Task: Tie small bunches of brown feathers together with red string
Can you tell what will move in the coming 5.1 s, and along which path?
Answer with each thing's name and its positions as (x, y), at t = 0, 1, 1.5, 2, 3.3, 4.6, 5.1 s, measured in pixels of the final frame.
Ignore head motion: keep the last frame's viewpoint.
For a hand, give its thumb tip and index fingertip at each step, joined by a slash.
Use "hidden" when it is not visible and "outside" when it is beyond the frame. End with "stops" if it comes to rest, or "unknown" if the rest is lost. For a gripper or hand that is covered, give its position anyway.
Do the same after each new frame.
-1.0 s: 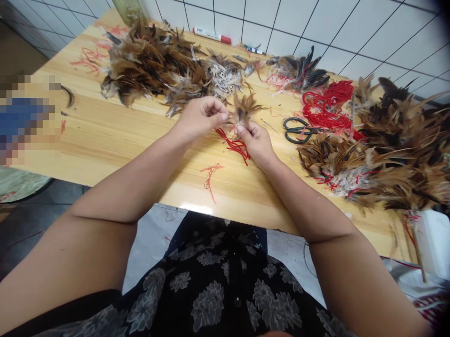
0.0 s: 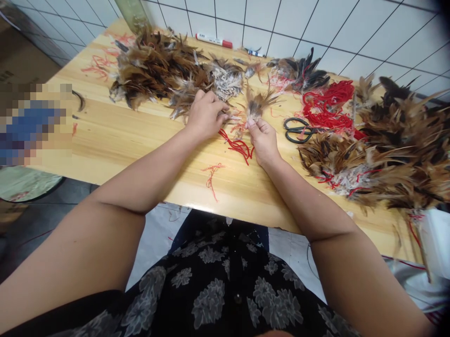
small bunch of brown feathers: (256, 106) (252, 106) (245, 113) (243, 111) (245, 110) (244, 110) (248, 107)
left hand: (226, 118)/(224, 114) (228, 121)/(228, 123) (231, 121)/(233, 122) (235, 113)/(227, 114) (236, 120)/(230, 120) (234, 123)/(235, 124) (234, 118)/(225, 122)
right hand: (233, 107)/(241, 125) (237, 113)/(240, 129) (226, 121)/(234, 133) (227, 120)/(236, 132) (233, 118)/(238, 130) (224, 126)/(235, 136) (230, 116)/(240, 130)

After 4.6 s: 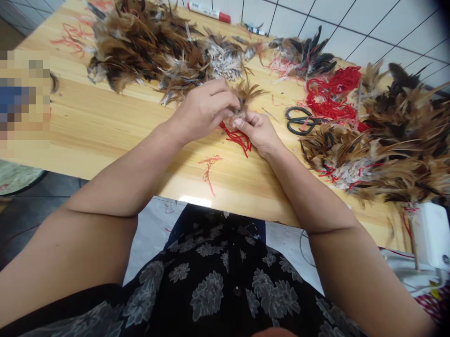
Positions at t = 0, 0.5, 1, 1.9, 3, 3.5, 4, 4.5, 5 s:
small bunch of brown feathers: (244, 96) (249, 93) (242, 104) (236, 96) hidden (269, 81) (271, 80) (261, 78) (260, 78)
small bunch of red strings: (238, 138) (238, 138) (238, 138) (238, 138) (242, 140) (241, 138) (234, 123) (246, 119) (247, 119)
left hand: (233, 112)/(234, 112) (233, 105)/(223, 110) (236, 123)/(232, 127) (235, 114)/(229, 118) (237, 130)/(240, 132) (233, 132)/(235, 136) (228, 109)/(225, 109) (230, 124)/(230, 126) (228, 118)/(230, 123)
right hand: (222, 113)/(234, 125) (229, 103)/(239, 119) (238, 127)/(233, 131) (218, 115)/(236, 128) unknown

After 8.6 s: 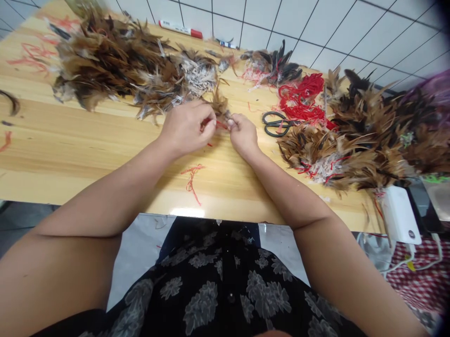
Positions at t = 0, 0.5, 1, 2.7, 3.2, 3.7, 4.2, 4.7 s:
small bunch of brown feathers: (219, 108) (242, 90) (252, 88) hidden (233, 93) (218, 102) (225, 102) (226, 103)
small bunch of red strings: (210, 142) (210, 142) (204, 133) (218, 126) stops
left hand: (209, 121)/(212, 125) (202, 108)/(206, 102) (193, 140)/(194, 140) (178, 108)/(183, 107) (209, 91)/(191, 97) (224, 107)/(207, 112) (224, 100)/(208, 112) (229, 109)/(210, 118)
right hand: (224, 120)/(225, 129) (245, 99)/(232, 118) (245, 104)/(246, 114) unknown

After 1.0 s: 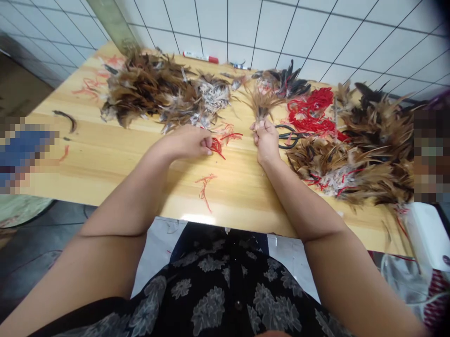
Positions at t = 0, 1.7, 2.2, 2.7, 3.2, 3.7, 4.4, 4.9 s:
small bunch of brown feathers: (261, 105) hidden (243, 110) (229, 119) (236, 118) (236, 120) (243, 115) (235, 119)
small bunch of red strings: (217, 147) (230, 143) stops
left hand: (206, 152)/(207, 151) (194, 124)/(199, 123) (222, 110)/(206, 116) (235, 124)/(219, 127) (235, 117)/(221, 127) (240, 125)/(222, 133) (230, 118)/(216, 123) (230, 127)/(220, 127)

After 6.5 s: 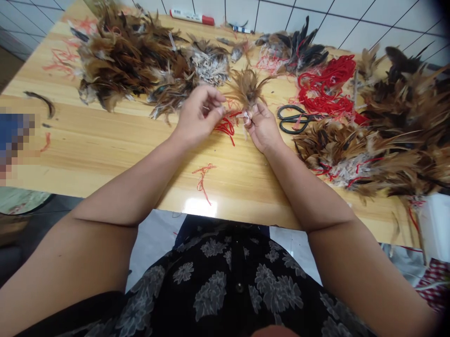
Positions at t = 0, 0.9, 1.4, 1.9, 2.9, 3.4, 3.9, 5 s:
small bunch of brown feathers: (248, 92) (254, 91) (244, 95) (233, 100) (229, 105) (232, 100) (253, 93) (232, 108)
small bunch of red strings: (226, 125) (226, 125) (226, 125) (226, 125) (226, 125) (226, 125) (226, 125) (191, 137)
left hand: (234, 105)/(215, 102) (233, 112)/(219, 110) (243, 125)/(230, 124) (234, 113)/(223, 119) (208, 91)/(205, 98) (205, 90)/(197, 97) (242, 137)/(232, 140) (242, 136)/(238, 144)
right hand: (243, 99)/(246, 105) (240, 99)/(249, 109) (242, 101)/(236, 111) unknown

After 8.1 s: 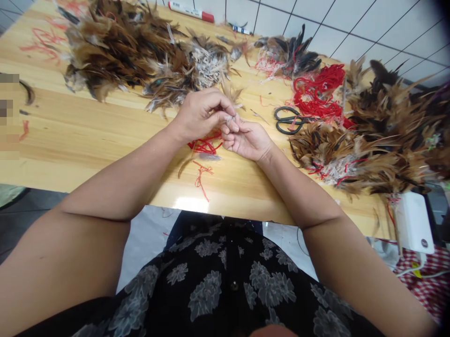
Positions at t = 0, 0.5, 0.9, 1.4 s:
left hand: (232, 114)/(231, 115) (231, 111)/(226, 108) (231, 104)/(232, 110) (235, 111)/(224, 108)
right hand: (220, 112)/(235, 126) (220, 115)/(232, 124) (222, 118)/(227, 119) (224, 120)/(229, 119)

